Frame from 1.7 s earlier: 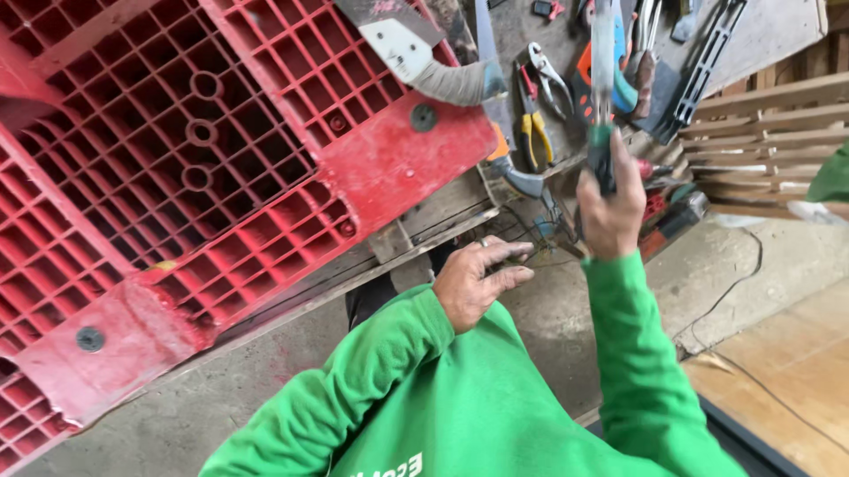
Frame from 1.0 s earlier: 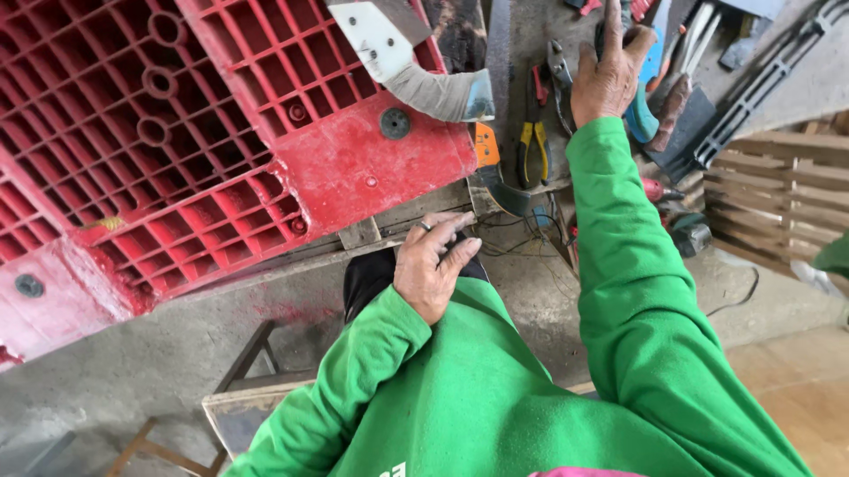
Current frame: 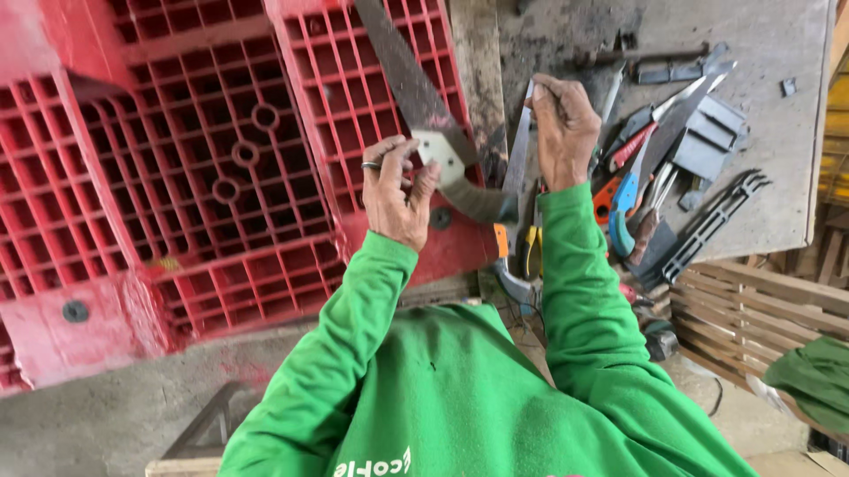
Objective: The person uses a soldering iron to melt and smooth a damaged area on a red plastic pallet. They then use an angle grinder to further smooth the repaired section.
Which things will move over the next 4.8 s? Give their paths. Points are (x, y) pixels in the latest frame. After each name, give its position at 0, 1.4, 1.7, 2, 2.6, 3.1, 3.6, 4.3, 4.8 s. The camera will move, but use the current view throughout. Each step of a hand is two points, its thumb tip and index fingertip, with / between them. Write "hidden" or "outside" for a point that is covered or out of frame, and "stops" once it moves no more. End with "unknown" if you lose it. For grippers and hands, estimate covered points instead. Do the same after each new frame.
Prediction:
green rag: hidden outside (300, 80) (195, 335) (178, 366) (181, 369) (135, 460) (216, 388) (394, 284)
left hand: (438, 168)/(417, 144) (373, 104)/(334, 79) (364, 125)/(337, 109) (255, 370)/(233, 369) (122, 399)/(103, 389) (149, 411)/(133, 386) (150, 413)/(132, 382) (150, 408)/(135, 368) (325, 366)/(313, 333)
right hand: (539, 90)/(539, 78) outside (287, 36)/(268, 42) (213, 327)/(189, 316) (216, 371)/(171, 363) (182, 369)/(184, 346) (152, 467)/(137, 440) (252, 413)/(233, 387) (413, 290)/(400, 273)

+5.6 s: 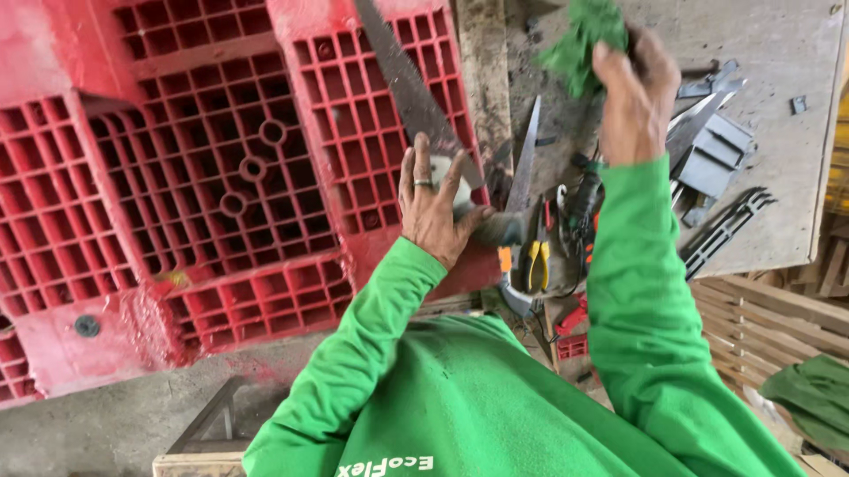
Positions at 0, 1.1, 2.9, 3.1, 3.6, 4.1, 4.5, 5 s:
hand saw with wrapped white handle: (440, 139) (560, 175) hidden hidden hidden hidden (580, 253) hidden
angle grinder: (625, 427) (625, 427) (625, 427) (625, 427) (625, 427) (625, 427) (631, 456) outside
left hand: (486, 213)/(458, 155) (549, 217)/(530, 130) (307, 263)/(262, 224) (316, 304)/(285, 272) (384, 398)/(390, 395) (520, 476)/(519, 466) (562, 463)/(554, 440) outside/(542, 466)
right hand: (607, 60)/(617, 40) (549, 277)/(582, 251) (435, 419)/(441, 406) (445, 416)/(448, 404) (501, 441)/(499, 428) (583, 437)/(580, 434) (581, 413)/(597, 428) outside/(556, 460)

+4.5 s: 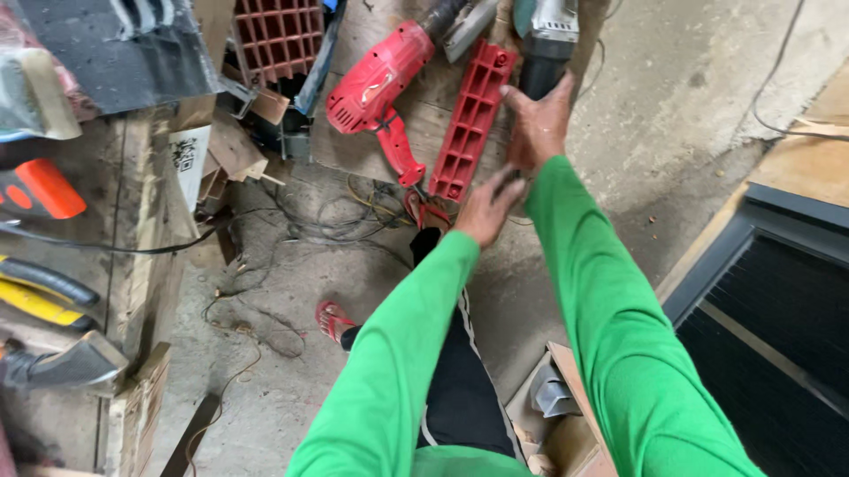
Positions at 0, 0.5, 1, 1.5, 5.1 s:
angle grinder: (543, 69) (498, 203) outside outside outside
left hand: (519, 183)/(508, 162) (489, 312)/(459, 242) (327, 424)/(343, 417) (137, 474)/(124, 452) outside
right hand: (510, 86)/(557, 61) (491, 224)/(487, 203) (351, 367)/(349, 340) outside/(31, 406) outside

